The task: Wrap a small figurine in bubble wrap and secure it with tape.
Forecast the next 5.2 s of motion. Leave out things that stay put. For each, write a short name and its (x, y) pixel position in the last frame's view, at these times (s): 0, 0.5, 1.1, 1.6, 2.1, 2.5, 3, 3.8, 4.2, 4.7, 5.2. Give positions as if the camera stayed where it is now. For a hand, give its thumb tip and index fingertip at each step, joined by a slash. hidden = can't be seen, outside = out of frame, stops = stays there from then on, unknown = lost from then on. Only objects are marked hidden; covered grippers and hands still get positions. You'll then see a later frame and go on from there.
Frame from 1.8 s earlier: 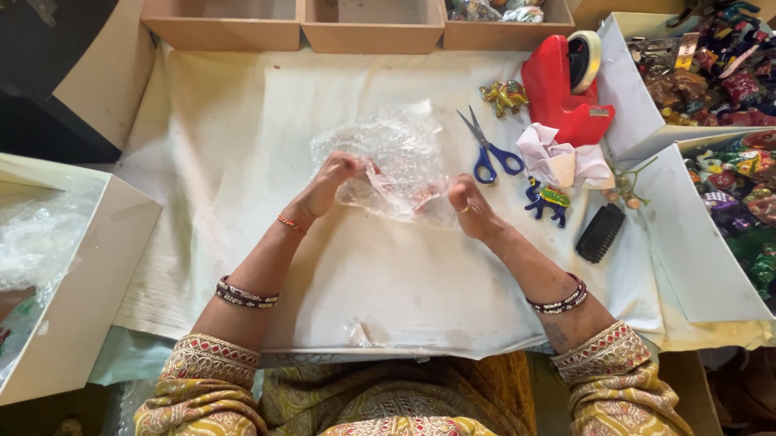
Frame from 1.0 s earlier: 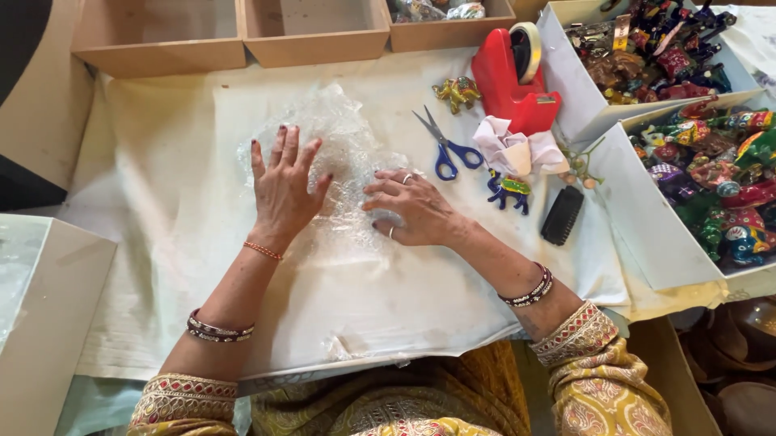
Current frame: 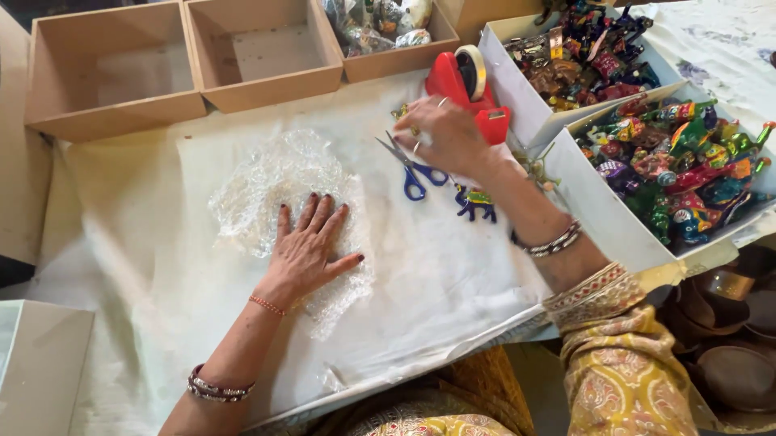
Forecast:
clear bubble wrap sheet: (297, 212) (293, 217) (293, 217) (293, 217) (293, 217) (293, 217) (294, 237) (268, 259) (267, 286) (225, 356) (225, 356)
silver metal lion figurine: hidden hidden outside outside outside (303, 169) (325, 193) (345, 190) (334, 203) (318, 230) (323, 241)
left hand: (360, 260)/(341, 205) (357, 265)/(338, 213) (360, 264)/(342, 208) (356, 267)/(333, 218) (349, 255)/(322, 206) (358, 252)/(348, 222) (358, 268)/(337, 237) (368, 297)/(360, 255) (380, 313)/(386, 276) (356, 297)/(355, 283) (283, 223)/(296, 212)
right hand: (396, 141)/(399, 131) (532, 9)/outside (550, 20)/outside outside outside (321, 190)/(313, 139) (334, 214)/(332, 172) (358, 179)/(354, 161) (344, 199)/(340, 172) (331, 223)/(319, 199) (324, 240)/(319, 216)

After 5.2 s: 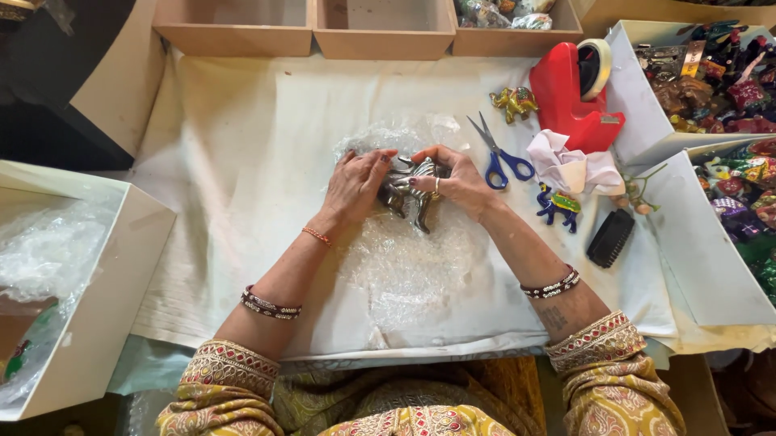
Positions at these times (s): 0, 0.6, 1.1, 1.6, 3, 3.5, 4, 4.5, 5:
clear bubble wrap sheet: (406, 224) (406, 224) (406, 224) (385, 213) (425, 184) (418, 173) (426, 192) (448, 201) (473, 215)
left hand: (384, 158)/(394, 152) (393, 164)/(394, 149) (391, 167)/(394, 151) (369, 144)/(379, 141) (384, 169)/(372, 149) (380, 177)/(398, 169) (363, 149)/(349, 126) (409, 149)/(390, 115) (409, 164)/(409, 152)
right hand: (415, 185)/(413, 162) (414, 179)/(415, 158) (409, 182)/(415, 161) (401, 294)/(387, 248) (455, 181)/(453, 163) (407, 204)/(408, 178) (411, 201)/(406, 178) (410, 206)/(408, 180) (410, 203)/(431, 155)

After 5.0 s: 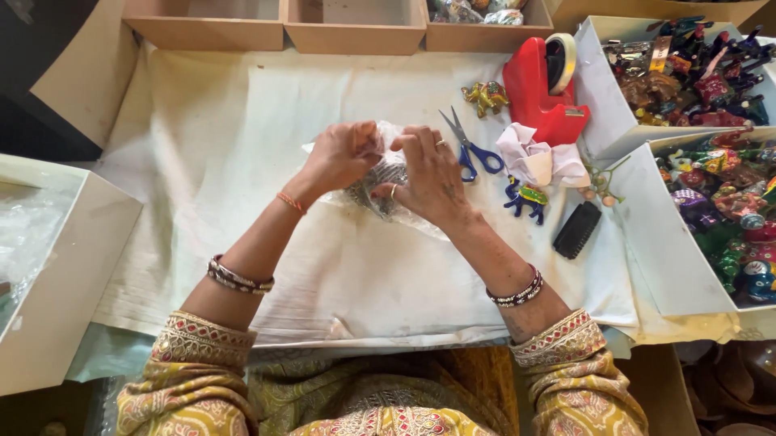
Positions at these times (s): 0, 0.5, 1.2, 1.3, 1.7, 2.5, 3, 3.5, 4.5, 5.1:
clear bubble wrap sheet: (382, 179) (380, 184) (383, 182) (383, 183) (370, 180) (367, 185) (363, 183) (377, 187) (378, 187) (386, 187)
left hand: (376, 156)/(376, 145) (382, 186)/(384, 180) (383, 211)/(391, 200) (382, 212)/(390, 203) (386, 209)/(386, 206) (335, 152)/(329, 145) (285, 132)/(279, 118) (372, 180)/(373, 153) (376, 197)/(389, 163) (408, 229)/(389, 182)
right hand: (377, 194)/(396, 146) (389, 179)/(398, 138) (408, 200)/(410, 194) (404, 183)/(411, 180) (396, 184)/(378, 152) (386, 182)/(377, 159) (387, 182)/(377, 158) (386, 183)/(381, 152) (394, 188)/(389, 164) (416, 158)/(409, 151)

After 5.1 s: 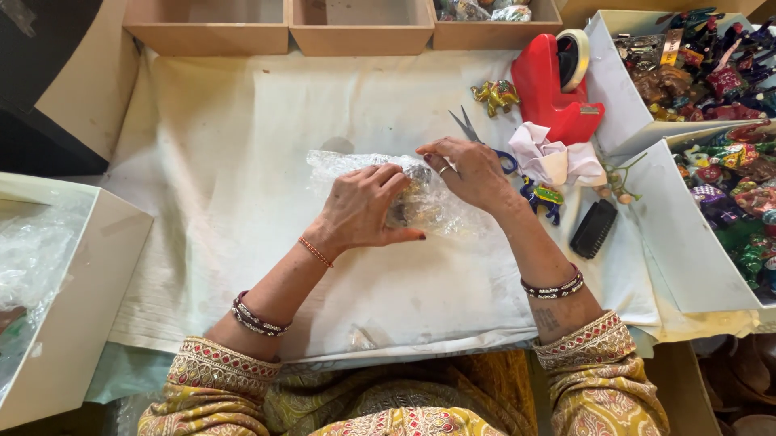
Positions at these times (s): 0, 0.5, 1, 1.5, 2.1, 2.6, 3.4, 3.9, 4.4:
clear bubble wrap sheet: (400, 190) (388, 176) (389, 176) (385, 164) (381, 155) (380, 155) (379, 162) stops
silver metal lion figurine: (394, 191) (391, 180) (391, 179) (391, 176) (385, 169) (384, 168) (386, 174) stops
left hand: (424, 232)/(403, 185) (398, 218)/(402, 180) (390, 223)/(405, 180) (394, 204)/(400, 187) (389, 166)/(379, 150) (390, 156)/(364, 115) (378, 161)/(391, 156) stops
right hand: (429, 159)/(421, 152) (433, 158)/(431, 149) (445, 164)/(422, 145) (445, 203)/(409, 164) (409, 170)/(419, 161) (407, 158)/(417, 157) (429, 148)/(428, 142) (423, 200)/(427, 178) (423, 174)/(426, 168)

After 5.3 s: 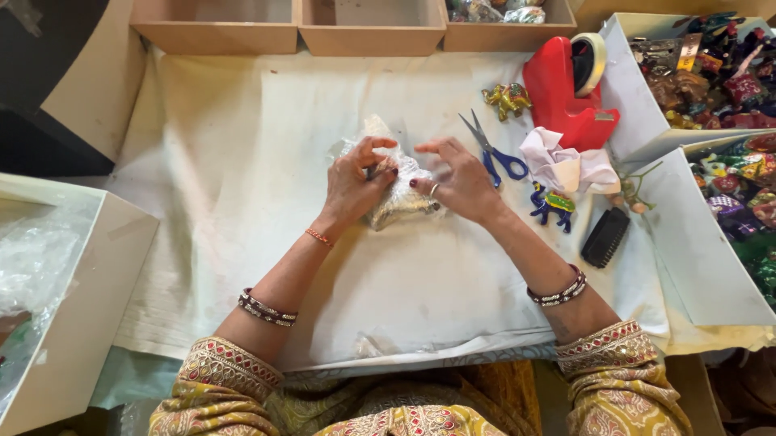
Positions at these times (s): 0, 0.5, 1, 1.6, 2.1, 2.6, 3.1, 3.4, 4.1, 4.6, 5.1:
clear bubble wrap sheet: (394, 176) (393, 182) (388, 184) (392, 178) (394, 186) (398, 193) (387, 195) (390, 194) (390, 196) (393, 190) (403, 177)
left hand: (394, 170)/(392, 146) (391, 169)/(382, 129) (375, 159)/(376, 128) (376, 145)/(368, 144) (383, 154)/(384, 143) (396, 191)/(398, 175) (352, 161)/(357, 146) (371, 189)/(373, 174) (388, 190)/(382, 181) (403, 194)/(373, 164) (410, 196)/(393, 157)
right hand: (413, 183)/(417, 158) (419, 187)/(399, 167) (424, 193)/(391, 178) (419, 192)/(395, 183) (424, 195)/(394, 183) (415, 188)/(401, 157) (428, 191)/(399, 182) (429, 192)/(399, 181) (432, 193)/(397, 179) (435, 193)/(409, 183) (421, 206)/(415, 162)

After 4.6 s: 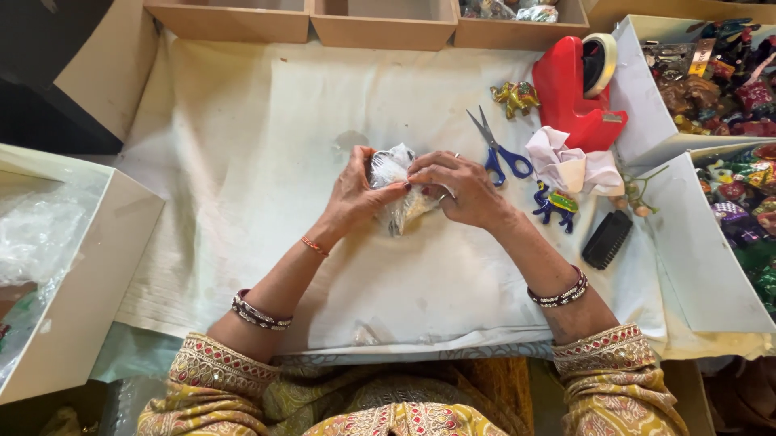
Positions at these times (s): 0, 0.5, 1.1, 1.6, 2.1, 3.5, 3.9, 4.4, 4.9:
clear bubble wrap sheet: (396, 185) (407, 173) stops
silver metal lion figurine: (396, 188) (404, 175) (404, 170) stops
left hand: (406, 190)/(378, 159) (412, 192)/(397, 152) (409, 189)/(398, 140) (415, 190)/(399, 139) (413, 187)/(398, 150) stops
right hand: (438, 190)/(412, 179) (423, 202)/(419, 157) (421, 197)/(421, 160) (421, 182)/(417, 163) (420, 182)/(415, 163) (424, 183)/(442, 165) (427, 177)/(436, 173) (423, 189)/(430, 187) (419, 193)/(430, 190)

